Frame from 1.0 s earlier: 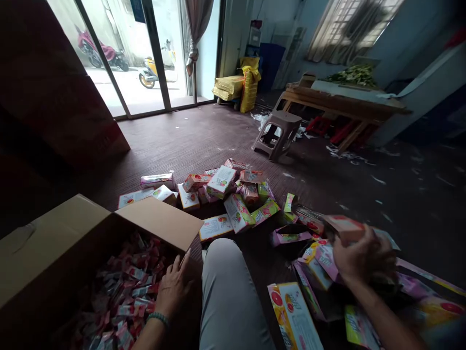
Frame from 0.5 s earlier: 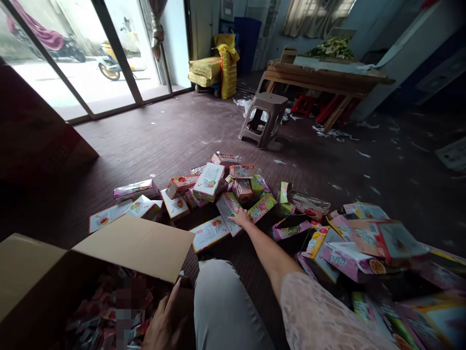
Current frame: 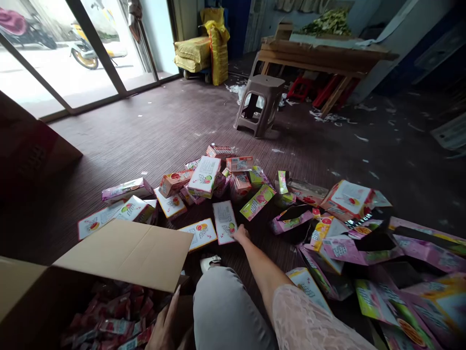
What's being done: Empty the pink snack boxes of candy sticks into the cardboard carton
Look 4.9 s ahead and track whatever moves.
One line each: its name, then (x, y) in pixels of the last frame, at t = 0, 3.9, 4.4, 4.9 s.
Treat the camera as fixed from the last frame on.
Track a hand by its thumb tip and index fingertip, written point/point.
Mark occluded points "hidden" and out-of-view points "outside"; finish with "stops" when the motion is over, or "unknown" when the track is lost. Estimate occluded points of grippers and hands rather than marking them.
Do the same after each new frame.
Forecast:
green and pink snack box with white panel: (225, 222) outside hidden outside
left hand: (183, 322)/(176, 290) outside unknown
right hand: (230, 236)/(238, 228) (32, 321)/(61, 323) unknown

